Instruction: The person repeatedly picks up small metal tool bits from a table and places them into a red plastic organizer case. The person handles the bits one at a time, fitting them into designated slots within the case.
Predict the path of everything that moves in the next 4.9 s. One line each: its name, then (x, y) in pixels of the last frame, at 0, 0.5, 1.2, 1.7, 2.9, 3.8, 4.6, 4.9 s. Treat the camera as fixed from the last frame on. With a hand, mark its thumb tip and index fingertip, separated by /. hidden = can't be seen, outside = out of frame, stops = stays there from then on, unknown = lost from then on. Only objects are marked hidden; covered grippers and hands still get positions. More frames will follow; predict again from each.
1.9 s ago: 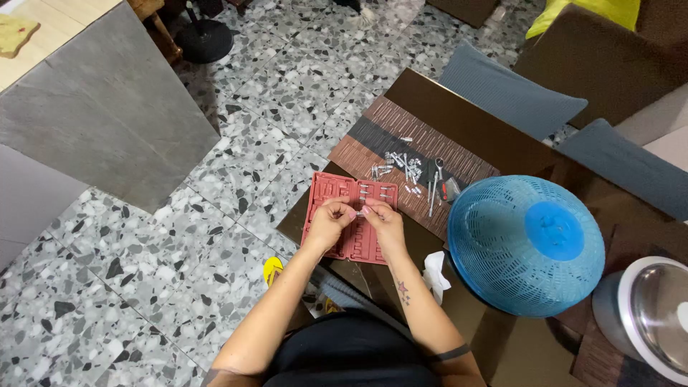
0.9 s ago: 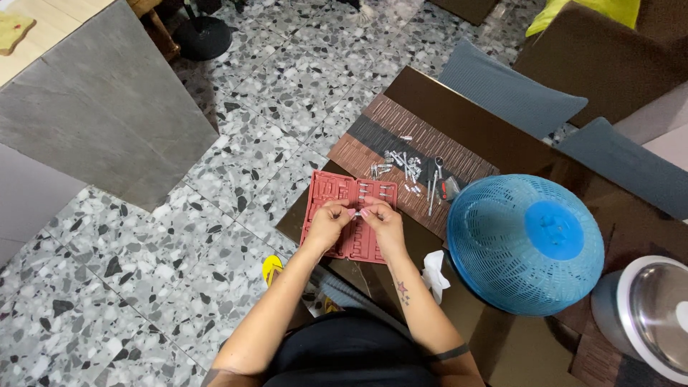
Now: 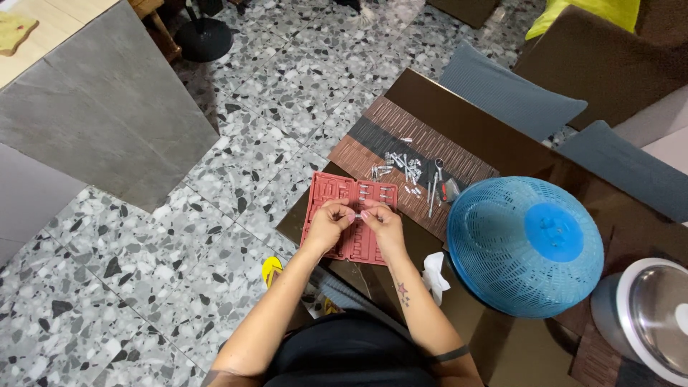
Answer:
small silver tool bit: (358, 215) (359, 215) (357, 216) (356, 215) (382, 249) hidden hidden hidden
left hand: (354, 217)/(354, 213) (354, 216)/(354, 213) (352, 217)/(352, 214) (351, 215)/(351, 213) (345, 259)/(349, 231) stops
right hand: (362, 214)/(362, 216) (362, 215)/(362, 214) (360, 215)/(360, 213) (357, 218)/(358, 208) (380, 252)/(381, 247) (369, 263)/(378, 243) (362, 266)/(376, 243) (365, 268)/(376, 247)

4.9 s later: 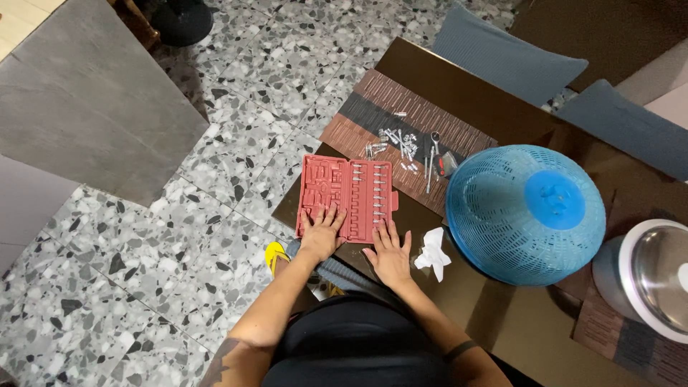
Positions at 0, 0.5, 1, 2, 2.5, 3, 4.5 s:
right hand: (363, 250)/(374, 229) (364, 248)/(373, 227) (362, 240)/(374, 217) (359, 229)/(375, 205) (358, 224)/(374, 202) (360, 218)/(375, 198) (354, 198)/(371, 177)

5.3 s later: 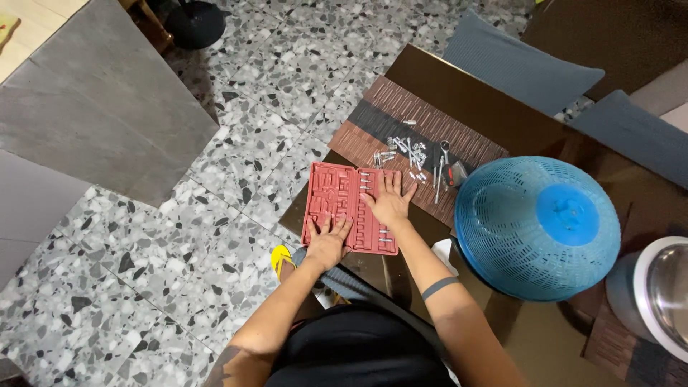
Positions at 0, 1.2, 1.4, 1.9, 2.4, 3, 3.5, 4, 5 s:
left hand: (346, 250)/(349, 222) (346, 252)/(350, 222) (346, 251)/(349, 222) (346, 251)/(350, 222) (348, 249)/(350, 220) (347, 249)/(349, 222) (346, 251)/(350, 221) (344, 252)/(349, 223) (356, 205)/(358, 211)
right hand: (361, 193)/(380, 172) (365, 204)/(382, 187) (363, 209)/(379, 192) (362, 208)/(379, 190) (364, 217)/(381, 197) (373, 203)/(386, 187) (394, 169)/(390, 162) (395, 172)/(397, 165) (362, 215)/(362, 206)

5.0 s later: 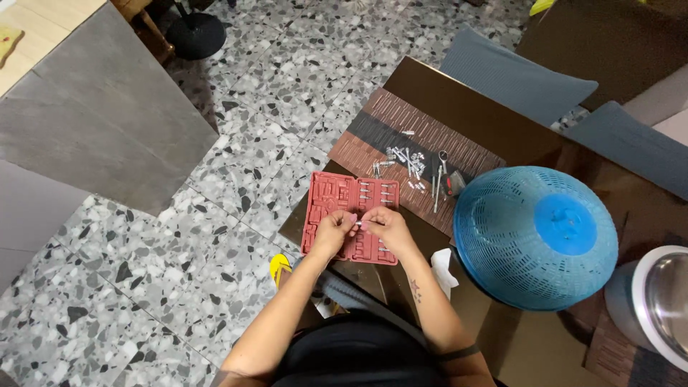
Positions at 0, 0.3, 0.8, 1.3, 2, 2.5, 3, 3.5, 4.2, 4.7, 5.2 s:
small silver tool bit: (358, 223) (355, 221) (353, 219) (352, 219) (356, 215) (358, 216) (358, 217) (359, 216) (358, 217) (358, 215) (370, 209)
right hand: (362, 225)/(362, 217) (356, 223)/(356, 217) (357, 220)/(357, 222) (357, 220)/(355, 220) (361, 213)/(360, 228) (365, 212)/(363, 231) (365, 212)/(365, 231) (366, 210)/(359, 222) (363, 213)/(361, 223) (365, 212)/(361, 220) (368, 210)/(366, 207)

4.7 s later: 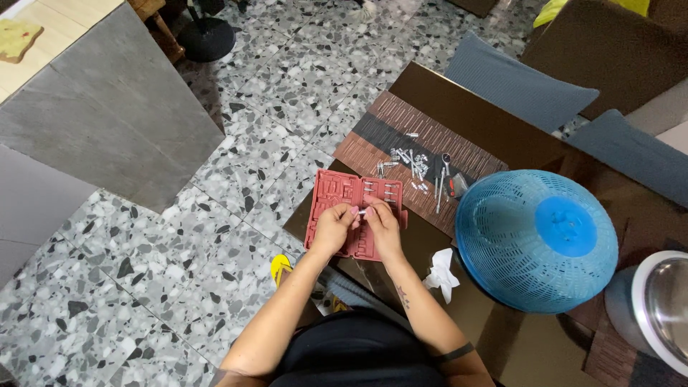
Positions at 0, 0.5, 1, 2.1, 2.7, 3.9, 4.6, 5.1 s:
small silver tool bit: (362, 212) (374, 206) (358, 216) (372, 226) (386, 255) stops
left hand: (354, 208)/(360, 218) (360, 211)/(361, 211) (358, 213)/(358, 206) (367, 222)/(368, 224) (354, 262)/(356, 234) (353, 262)/(356, 233) (349, 256)/(354, 233) (345, 254)/(354, 232)
right hand: (369, 208)/(365, 217) (372, 207)/(370, 204) (356, 220)/(355, 215) (372, 229)/(372, 224) (384, 258)/(382, 253) (380, 269)/(379, 252) (381, 274)/(379, 255) (378, 275)/(378, 255)

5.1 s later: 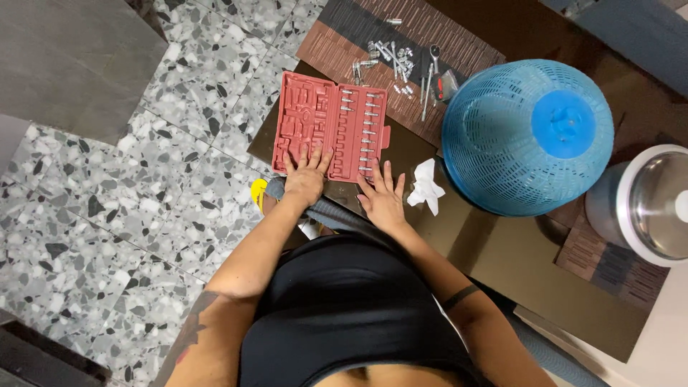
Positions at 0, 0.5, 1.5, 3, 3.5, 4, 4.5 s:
left hand: (322, 177)/(329, 152) (321, 183)/(330, 157) (321, 186)/(329, 157) (326, 188)/(327, 158) (318, 187)/(328, 158) stops
right hand: (358, 197)/(357, 176) (353, 192)/(359, 169) (338, 178)/(357, 148) (335, 134)/(357, 104) (334, 123)/(358, 94) (329, 120)/(356, 92) (328, 121)/(354, 92)

